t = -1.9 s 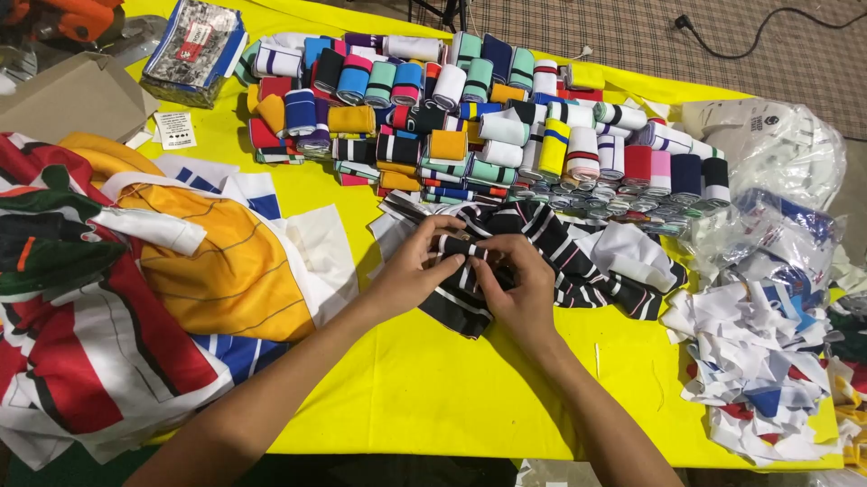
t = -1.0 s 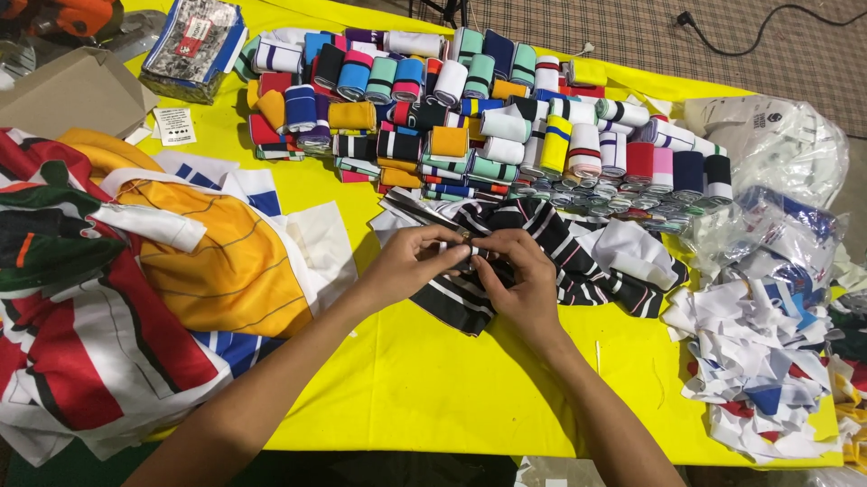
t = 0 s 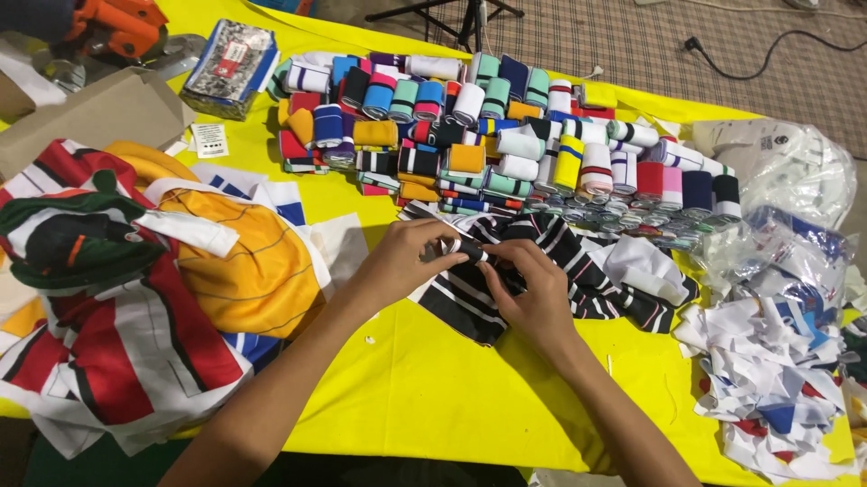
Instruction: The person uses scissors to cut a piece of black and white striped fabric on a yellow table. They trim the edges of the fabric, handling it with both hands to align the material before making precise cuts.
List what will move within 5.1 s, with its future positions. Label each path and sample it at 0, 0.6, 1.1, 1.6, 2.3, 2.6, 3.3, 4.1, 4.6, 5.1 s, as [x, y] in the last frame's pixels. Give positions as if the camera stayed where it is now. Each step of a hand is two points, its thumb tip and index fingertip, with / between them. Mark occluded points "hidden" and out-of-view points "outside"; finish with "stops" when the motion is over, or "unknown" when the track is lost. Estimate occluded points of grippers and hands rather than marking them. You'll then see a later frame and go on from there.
small black striped fabric roll: [467, 249] [372, 161] [368, 163] [373, 163] stops
black and white striped fabric: [558, 268] [558, 268] [558, 268] [558, 268] [558, 268] [558, 268] [558, 268] [558, 268] [558, 268] [521, 260]
large black scissors: [447, 227] [447, 227] [447, 227] [447, 227] [447, 227] [447, 227] [500, 243] [490, 260] stops
left hand: [459, 259]/[462, 237] [358, 167]/[345, 161] [370, 184]/[352, 155] [372, 196]/[369, 159] [369, 187]/[381, 168] [455, 266]/[443, 248] [444, 259]/[423, 249] [414, 256]/[406, 260] [423, 260]/[410, 261] [420, 261]/[410, 262]
right hand: [484, 264]/[483, 247] [387, 166]/[383, 153] [377, 155]/[375, 149] [380, 170]/[375, 158] [390, 190]/[388, 168] [475, 264]/[480, 254] [513, 296]/[512, 265] [505, 311]/[515, 278] [511, 343]/[516, 293] [521, 323]/[515, 294]

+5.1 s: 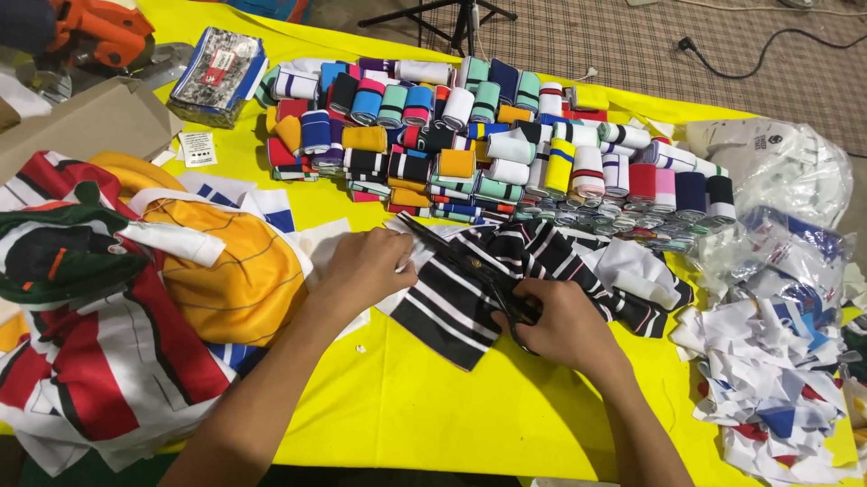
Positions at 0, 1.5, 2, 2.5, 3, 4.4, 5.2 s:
black and white striped fabric: [512, 268] [476, 293] [467, 315] [463, 312] [453, 315] [467, 304] [462, 304]
large black scissors: [478, 266] [486, 234] [474, 251] [473, 248] [467, 258] [482, 248] [488, 255]
left hand: [412, 268]/[402, 269] [443, 266]/[440, 262] [443, 312]/[441, 276] [440, 275]/[438, 273] [446, 290]/[451, 279] [440, 273]/[438, 255] [432, 248]/[431, 275]
right hand: [516, 330]/[510, 300] [511, 298]/[516, 267] [494, 315]/[494, 286] [502, 308]/[504, 278] [469, 317]/[487, 302] [492, 299]/[505, 280] [485, 302]/[507, 290]

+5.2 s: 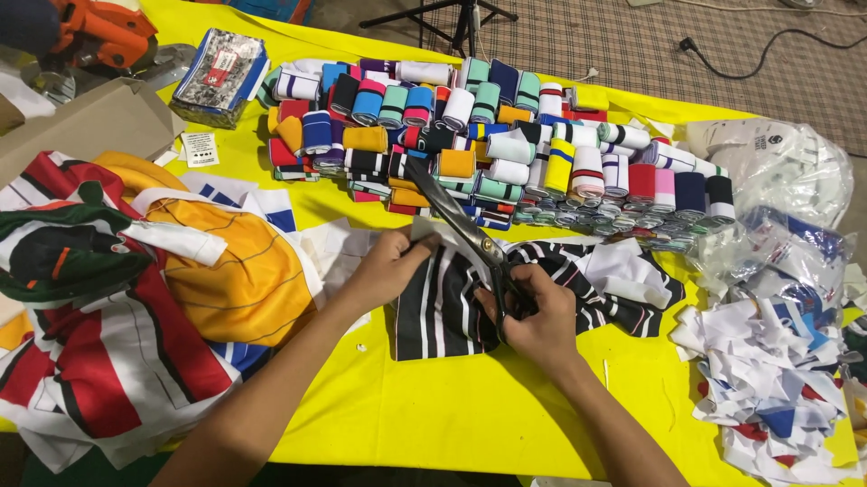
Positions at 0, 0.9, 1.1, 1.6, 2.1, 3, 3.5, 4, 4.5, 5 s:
black and white striped fabric: [461, 298] [457, 272] [454, 263] [478, 257] [479, 273] [469, 246] [479, 263] [474, 239] stops
large black scissors: [486, 248] [492, 237] [468, 258] [454, 306] [454, 309] stops
left hand: [431, 243]/[431, 270] [430, 235]/[441, 225] [421, 232]/[410, 169] [442, 284]/[419, 168] [443, 274]/[459, 202] [402, 226]/[416, 203] [429, 264]/[450, 215] [429, 246]/[376, 162] [439, 229]/[415, 164] [450, 263]/[454, 224]
right hand: [484, 296]/[506, 284] [488, 289]/[513, 278] [479, 311]/[497, 295] [514, 347]/[496, 313] [482, 312]/[481, 282] [500, 270]/[499, 259] [523, 250]/[529, 220] [478, 293]/[479, 277] [496, 276]/[518, 242] [493, 280]/[503, 234]

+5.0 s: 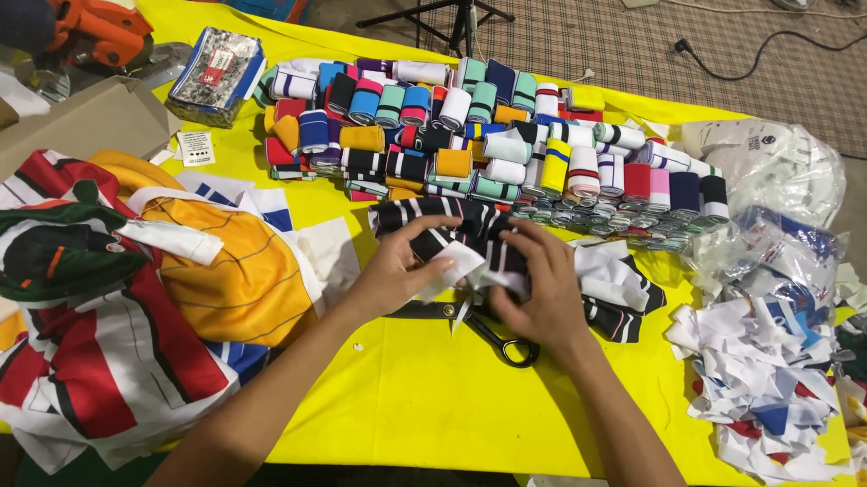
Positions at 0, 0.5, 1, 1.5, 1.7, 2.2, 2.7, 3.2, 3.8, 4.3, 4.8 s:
black and white striped fabric: [477, 241] [488, 240] [495, 242] [476, 245] [471, 240] [445, 234] [449, 237] [497, 248] [466, 250] [474, 248] [466, 241]
left hand: [450, 264]/[454, 224] [434, 267]/[456, 209] [450, 275]/[482, 238] [449, 254]/[465, 215] [453, 271]/[465, 220] [469, 294]/[472, 220] [456, 291]/[469, 245] [497, 300]/[512, 223] [504, 327]/[489, 309] [481, 278]/[470, 221] [480, 277]/[484, 256]
right hand: [493, 281]/[503, 235] [477, 294]/[483, 276] [471, 281]/[474, 277] [502, 276]/[509, 292] [511, 271]/[521, 260] [467, 247]/[465, 240] [503, 242]/[501, 260] [490, 288]/[513, 300] [532, 245]/[513, 253] [524, 274]/[489, 250] [506, 256]/[493, 281]

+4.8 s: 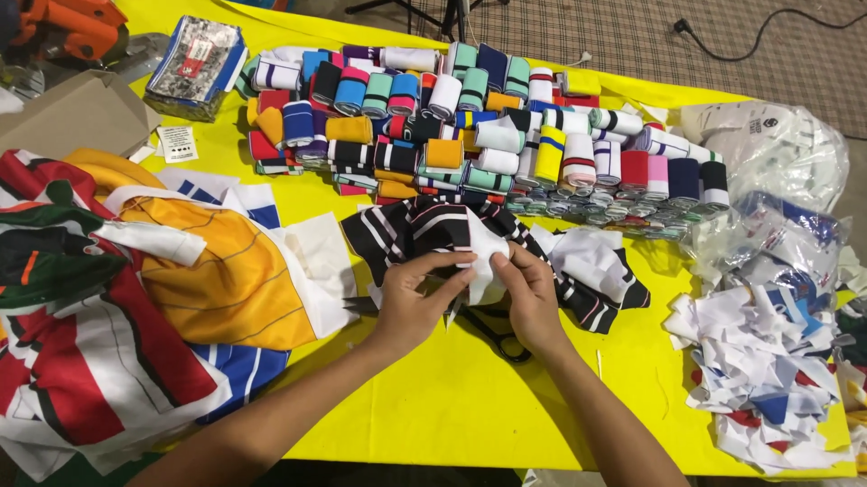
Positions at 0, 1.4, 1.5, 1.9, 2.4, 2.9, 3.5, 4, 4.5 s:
black and white striped fabric: [458, 237] [487, 239] [489, 240] [486, 239] [489, 243] [487, 238] [498, 245] stops
large black scissors: [471, 317] [471, 317] [471, 317] [471, 317] [444, 315] [474, 292] [441, 282] [445, 275] [467, 292]
left hand: [472, 274]/[476, 253] [430, 237]/[434, 203] [430, 241]/[436, 207] [430, 241]/[433, 209] [419, 240]/[429, 215] [402, 217]/[427, 196] [442, 237]/[445, 233] [454, 227]/[463, 226] [427, 221]/[419, 187]
right hand: [499, 251]/[487, 277] [465, 325]/[475, 306] [463, 329]/[473, 306] [464, 309]/[462, 304] [452, 320]/[447, 296] [489, 305]/[476, 286] [477, 298]/[461, 299] [478, 332]/[473, 349] [526, 319]/[466, 351]

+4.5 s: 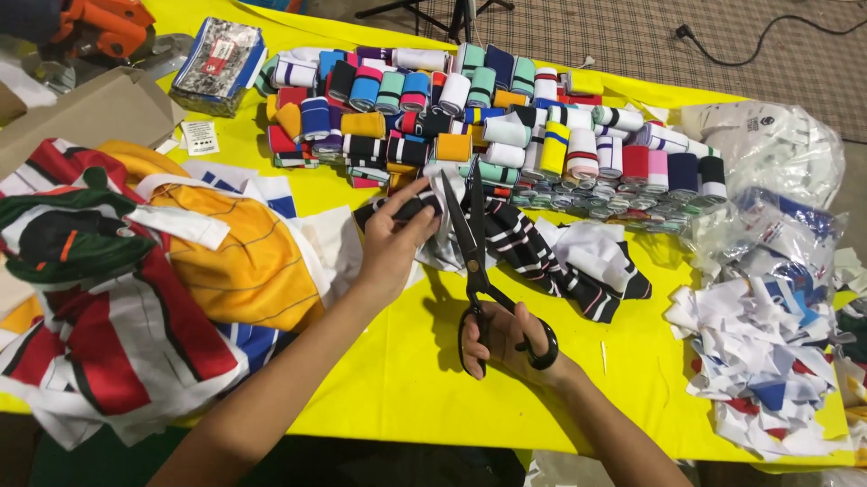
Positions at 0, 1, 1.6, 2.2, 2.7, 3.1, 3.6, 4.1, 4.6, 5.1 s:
black and white striped fabric: [501, 233] [501, 251] [496, 246] [493, 238] stops
large black scissors: [473, 266] [482, 324] [487, 314] [479, 304] [474, 293] stops
left hand: [433, 211]/[425, 179] [452, 228]/[443, 195] [448, 225]/[433, 193] [453, 224]/[434, 205] [457, 225]/[438, 204] [459, 225]/[440, 199] [459, 225]/[439, 201] [461, 226]/[442, 202] [461, 228]/[438, 206] [460, 227]/[436, 210]
right hand: [528, 306]/[469, 338] [503, 351]/[471, 386] [490, 339]/[489, 374] [488, 328]/[478, 365] [480, 323]/[474, 357] [481, 326]/[475, 357] [480, 330]/[470, 355] stops

